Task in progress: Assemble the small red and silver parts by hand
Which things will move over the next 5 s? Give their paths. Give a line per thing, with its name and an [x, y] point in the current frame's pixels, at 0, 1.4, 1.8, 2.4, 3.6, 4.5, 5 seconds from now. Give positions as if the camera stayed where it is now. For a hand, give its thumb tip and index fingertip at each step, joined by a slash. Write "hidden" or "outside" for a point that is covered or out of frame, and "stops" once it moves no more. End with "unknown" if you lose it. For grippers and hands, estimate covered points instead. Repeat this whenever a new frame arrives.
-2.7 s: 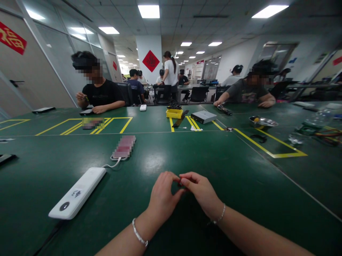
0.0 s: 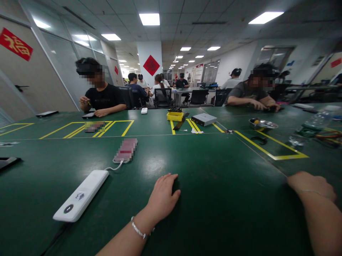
small silver and dark red connector: hidden [173, 178] [174, 179] [175, 180] [177, 185] hidden hidden
left hand: [178, 191]/[179, 176] [173, 180]/[175, 178] [175, 184]/[174, 179] [176, 183]/[177, 180] [178, 187]/[178, 187] [171, 182]/[169, 174] [172, 185]/[174, 180]

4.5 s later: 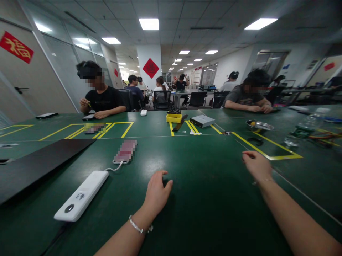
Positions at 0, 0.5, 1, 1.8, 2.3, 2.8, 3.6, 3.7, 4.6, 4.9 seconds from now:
small silver and dark red connector: hidden hidden hidden [301, 183] hidden hidden [178, 184] [175, 184] [173, 182] [174, 185]
left hand: [170, 182]/[168, 174] [171, 185]/[173, 181] [172, 187]/[173, 180] [175, 189]/[176, 180] [174, 190]/[176, 180] [174, 190]/[176, 180] [178, 188]/[179, 189] [176, 186]/[176, 187] stops
right hand: [243, 156]/[241, 155] [293, 184]/[292, 181] [277, 166]/[284, 165] [233, 162]/[236, 159] [289, 182]/[302, 183] [290, 177]/[293, 179] [184, 181]/[180, 176] [201, 170]/[198, 163] [278, 171]/[273, 169] [222, 163]/[220, 162]

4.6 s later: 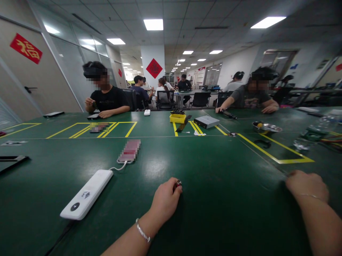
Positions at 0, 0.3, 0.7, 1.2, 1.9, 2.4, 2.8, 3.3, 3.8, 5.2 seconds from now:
small orange-red cap: hidden hidden [190, 190] [192, 184] [188, 185] [188, 183] [188, 183] hidden hidden hidden
left hand: [179, 187]/[180, 188] [180, 188]/[180, 189] [178, 182]/[183, 184] [181, 187]/[180, 187] [184, 189]/[186, 186] [183, 188]/[184, 183] [183, 187]/[183, 183] [175, 185]/[177, 180] [172, 184]/[175, 181] [181, 196]/[184, 185]
right hand: [288, 175]/[282, 173] [228, 165]/[226, 164] [192, 193]/[189, 188] [192, 184]/[191, 181] [187, 185]/[185, 182] [189, 183]/[182, 180] [186, 184]/[182, 180] [244, 161]/[241, 159] [290, 186]/[292, 180] unknown

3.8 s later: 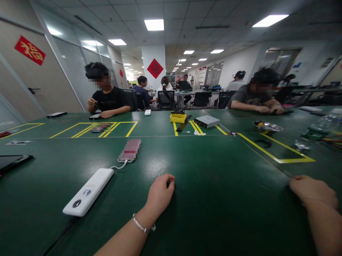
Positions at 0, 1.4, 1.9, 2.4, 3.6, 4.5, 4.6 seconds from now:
small silver and dark red connector: hidden hidden hidden hidden [177, 180] [182, 185] [181, 184]
left hand: [172, 183]/[175, 179] [180, 195]/[183, 183] [180, 195]/[184, 183] [180, 194]/[183, 184] [177, 184]/[179, 181] [182, 187]/[184, 184] [182, 188]/[185, 185]

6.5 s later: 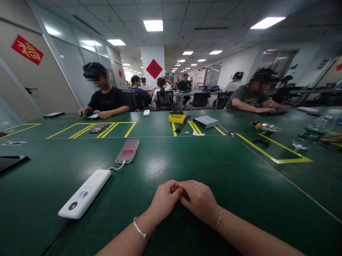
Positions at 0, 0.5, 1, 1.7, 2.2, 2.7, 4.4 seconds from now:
left hand: [181, 190]/[182, 193] [178, 184]/[184, 186] [179, 187]/[182, 190] [175, 180]/[178, 181] [167, 181]/[170, 176] [168, 184]/[171, 177] [180, 193]/[181, 181]
right hand: [182, 194]/[179, 190] [180, 195]/[176, 181] [182, 198]/[178, 190] [219, 159]/[220, 158] unknown

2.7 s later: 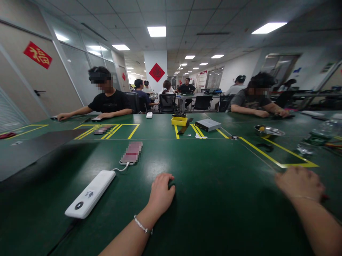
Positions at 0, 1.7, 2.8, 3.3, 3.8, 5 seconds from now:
left hand: [172, 187]/[174, 179] [183, 196]/[184, 183] [178, 187]/[181, 178] [181, 187]/[179, 177] [180, 182]/[184, 182] [180, 184]/[177, 180]
right hand: [278, 170]/[285, 168] [286, 171]/[285, 171] unknown

